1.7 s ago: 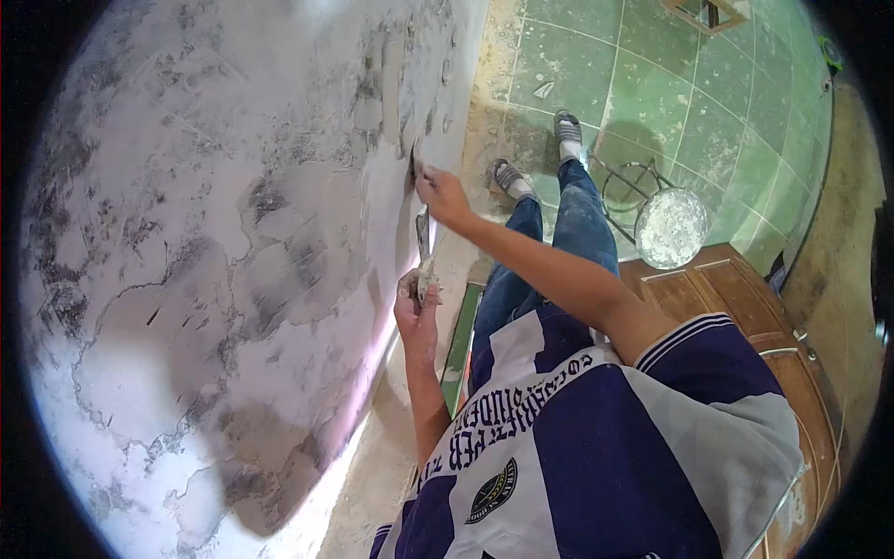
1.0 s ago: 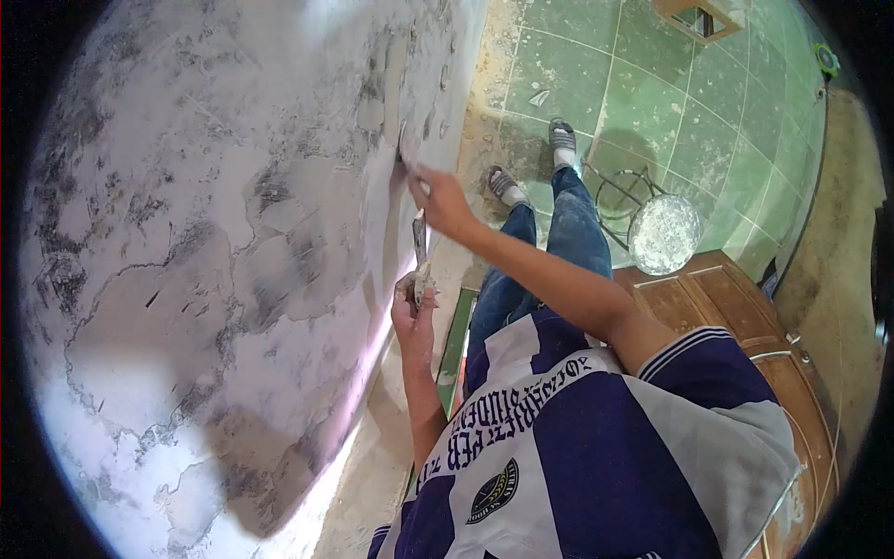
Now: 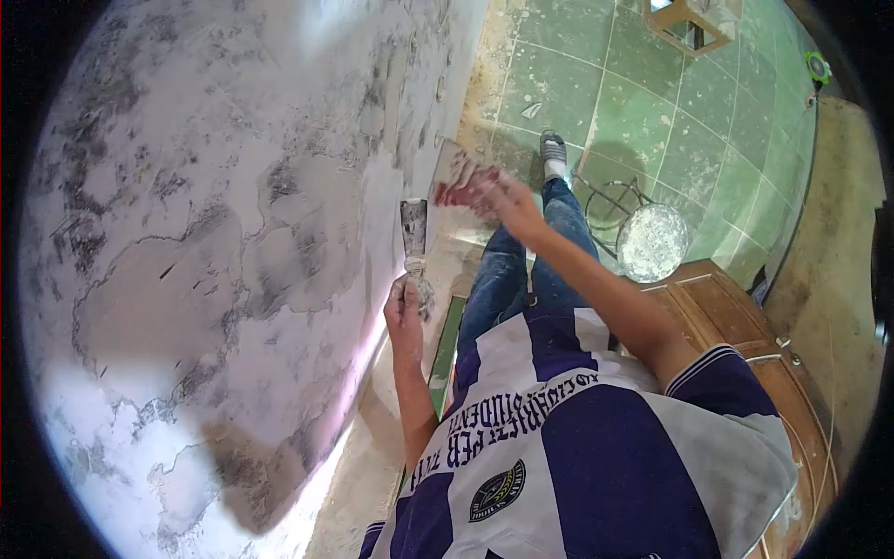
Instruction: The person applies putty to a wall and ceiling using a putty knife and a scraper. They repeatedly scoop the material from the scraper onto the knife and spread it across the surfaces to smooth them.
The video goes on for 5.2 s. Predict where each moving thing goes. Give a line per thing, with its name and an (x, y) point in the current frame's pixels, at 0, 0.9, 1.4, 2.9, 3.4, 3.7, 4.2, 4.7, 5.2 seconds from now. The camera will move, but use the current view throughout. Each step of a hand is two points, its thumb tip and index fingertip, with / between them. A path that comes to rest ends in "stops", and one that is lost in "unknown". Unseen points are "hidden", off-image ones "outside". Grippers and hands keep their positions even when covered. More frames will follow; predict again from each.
red plastic scraper: (458, 177) (494, 213) (520, 156) (656, 58) (722, 13) (709, 85) (715, 102) (708, 102) (470, 153)
metal putty knife: (415, 249) (427, 207) (449, 224) (563, 142) (667, 97) (658, 91) (560, 148) (507, 164) (417, 274)
left hand: (413, 283)/(418, 279) (403, 249)/(422, 258) (413, 260)/(427, 276) (509, 208)/(525, 238) (621, 163)/(629, 203) (627, 145)/(629, 177) (586, 150)/(563, 123) (494, 200)/(468, 184) (427, 295)/(412, 289)
right hand: (484, 188)/(473, 183) (532, 223)/(520, 204) (572, 180)/(546, 155) (710, 93)/(669, 72) (763, 48)/(732, 36) (739, 101)/(704, 84) (761, 106)/(742, 100) (757, 114)/(736, 106) (486, 151)/(478, 153)

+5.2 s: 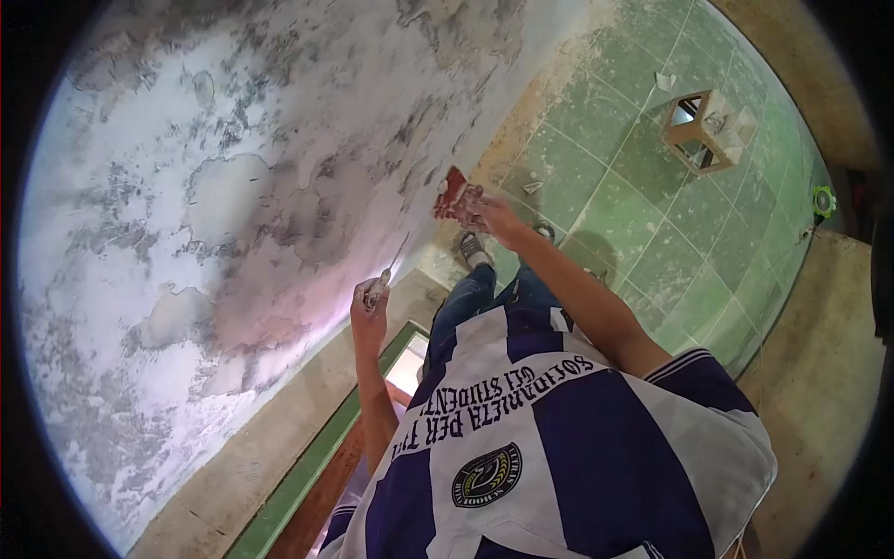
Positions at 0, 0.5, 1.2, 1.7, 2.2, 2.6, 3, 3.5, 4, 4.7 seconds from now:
red plastic scraper: (457, 200) (406, 189) (420, 196) (398, 217) (479, 183) (478, 211) (519, 189) (532, 191) (573, 120) (559, 189)
metal putty knife: (387, 273) (379, 266) (399, 245) (398, 246) (402, 235) (424, 213) (443, 204) (476, 188) (521, 193) (489, 191)
left hand: (388, 290)/(379, 282) (377, 279)/(371, 264) (381, 265)/(378, 248) (384, 265)/(381, 247) (375, 256)/(383, 262) (397, 237)/(409, 249) (407, 230)/(420, 236) (448, 221)/(459, 239) (486, 222)/(492, 243) (476, 213)/(464, 193)
right hand: (469, 202)/(463, 202) (404, 194)/(401, 200) (420, 197)/(416, 207) (403, 232)/(402, 237) (506, 200)/(512, 176) (507, 223)/(517, 190) (544, 210)/(551, 177) (565, 201)/(563, 160) (612, 146)/(605, 116) (598, 192)/(581, 173)

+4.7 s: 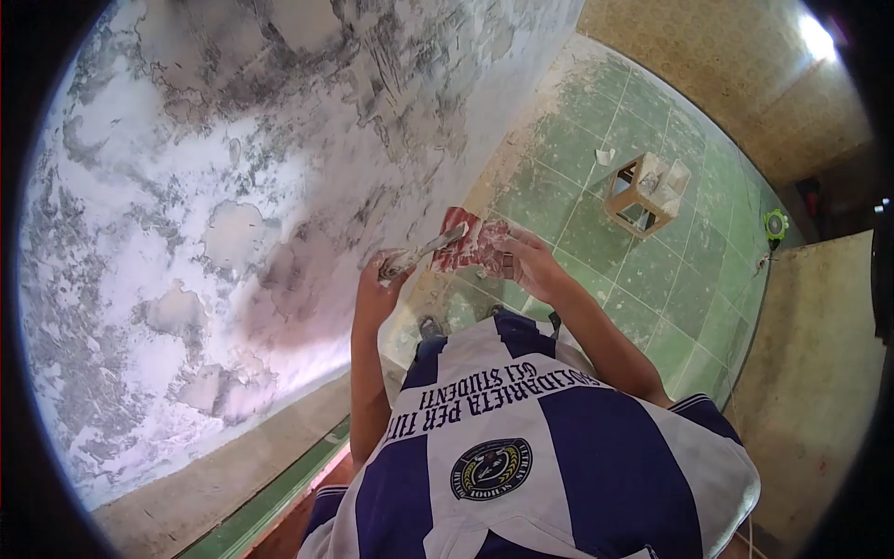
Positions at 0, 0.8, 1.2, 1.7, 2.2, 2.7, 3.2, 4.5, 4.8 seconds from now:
red plastic scraper: (471, 243) (451, 248) (424, 240) (419, 229) (432, 243) (420, 235) (430, 238) (398, 256) (397, 262)
metal putty knife: (420, 252) (398, 321) (403, 320) (399, 329) (406, 325) (407, 326) (407, 326) (376, 341) (379, 338)
left hand: (411, 268)/(402, 254) (400, 337)/(392, 335) (405, 333)/(405, 332) (401, 340)/(398, 338) (406, 337)/(406, 336) (407, 337)/(408, 337) (408, 338)/(407, 335) (382, 350)/(381, 350) (384, 346)/(384, 346)
right hand: (501, 241)/(488, 230) (463, 251)/(459, 249) (426, 242)/(423, 239) (418, 237)/(418, 235) (438, 246)/(435, 243) (422, 241)/(418, 238) (434, 243)/(430, 238) (398, 266)/(397, 265) (401, 273)/(400, 269)

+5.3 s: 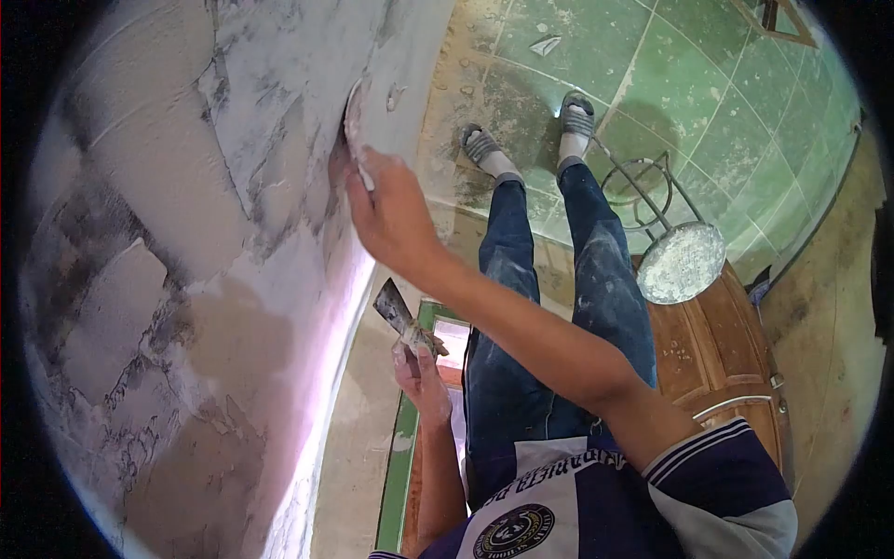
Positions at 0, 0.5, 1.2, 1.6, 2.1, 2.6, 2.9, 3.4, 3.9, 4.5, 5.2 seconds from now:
red plastic scraper: (356, 129) (407, 131) (382, 158) (352, 134) (401, 137) (339, 162) (403, 134) (338, 182) (370, 127) (417, 105) (444, 106)
metal putty knife: (404, 321) (402, 325) (412, 321) (418, 324) (418, 320) (438, 348) (430, 327) (438, 348) (431, 322) (417, 309) (411, 308)
left hand: (419, 344)/(418, 334) (418, 347)/(416, 336) (429, 347)/(428, 336) (433, 348)/(428, 333) (434, 344)/(432, 334) (446, 347)/(442, 334) (443, 350)/(446, 342) (447, 346)/(447, 338) (445, 346)/(448, 340) (433, 332)/(432, 324) (428, 331)/(421, 317)
right hand: (351, 174)/(355, 156) (422, 150)/(419, 140) (399, 197)/(399, 184) (346, 181)/(351, 162) (405, 176)/(405, 161) (342, 224)/(343, 192) (408, 169)/(407, 151) (369, 237)/(368, 211) (386, 164)/(385, 155) (425, 109)/(417, 111) (453, 108)/(447, 105)

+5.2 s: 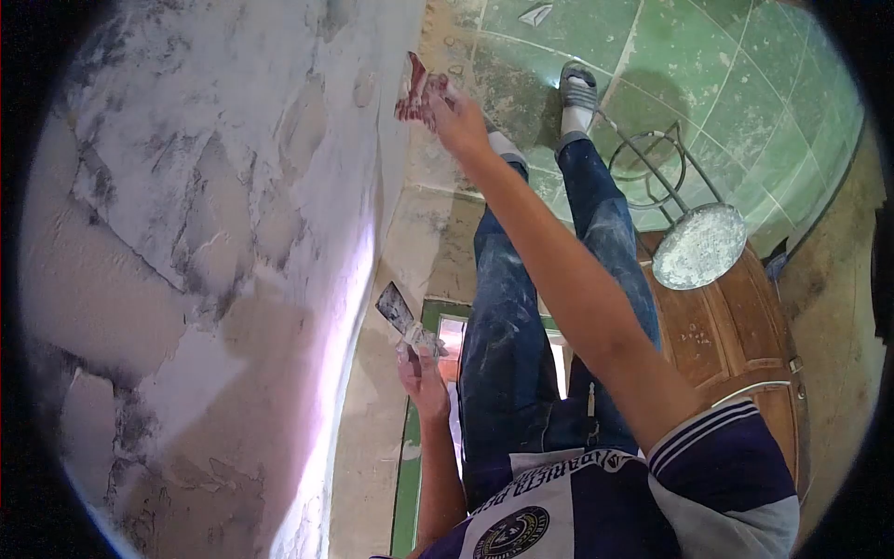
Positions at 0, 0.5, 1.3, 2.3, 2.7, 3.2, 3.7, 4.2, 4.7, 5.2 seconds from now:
red plastic scraper: (420, 94) (375, 142) (378, 108) (386, 99) (415, 107) (384, 93) (412, 90) (373, 106) (366, 88) (365, 89)
right hand: (430, 95)/(424, 92) (398, 152)/(392, 145) (392, 109)/(383, 103) (402, 97)/(395, 93) (431, 107)/(425, 102) (393, 95)/(390, 90) (425, 91)/(423, 86) (389, 120)/(386, 123) (365, 112)/(368, 112) (357, 115)/(363, 107)

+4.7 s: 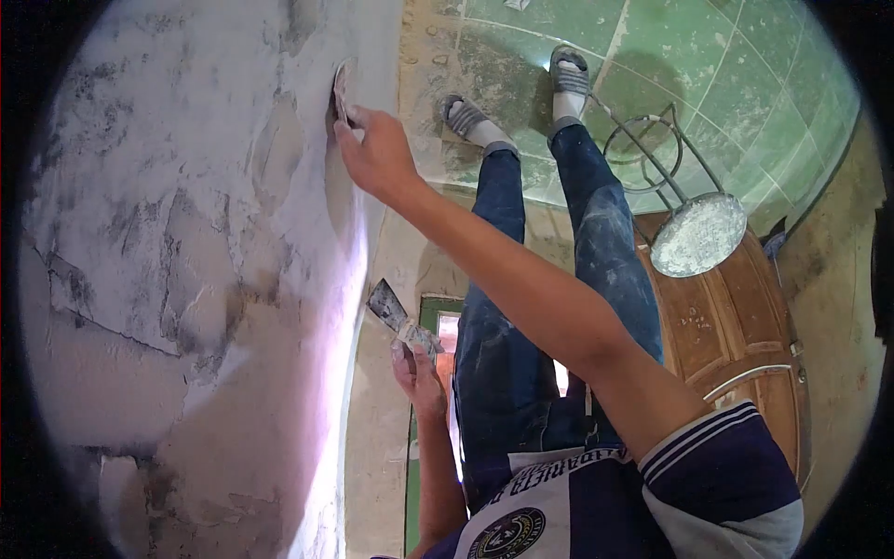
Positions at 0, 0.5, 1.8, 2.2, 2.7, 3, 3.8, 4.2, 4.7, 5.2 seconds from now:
red plastic scraper: (342, 98) (342, 96) (368, 80) (352, 169) (361, 87) (382, 146) (344, 140) (387, 66) (358, 151) (346, 85)
left hand: (414, 342)/(411, 328) (414, 347)/(411, 332) (417, 352)/(412, 336) (424, 351)/(423, 335) (424, 356)/(421, 341) (423, 359)/(419, 341) (420, 357)/(418, 343) (418, 357)/(416, 346) (421, 356)/(421, 342) (426, 356)/(428, 344)
right hand: (342, 124)/(347, 122) (335, 126)/(341, 115) (377, 89)/(377, 90) (372, 183)/(366, 179) (368, 99)/(367, 95) (393, 158)/(384, 154) (359, 157)/(355, 148) (392, 67)/(388, 64) (381, 159)/(372, 147) (346, 108)/(352, 103)

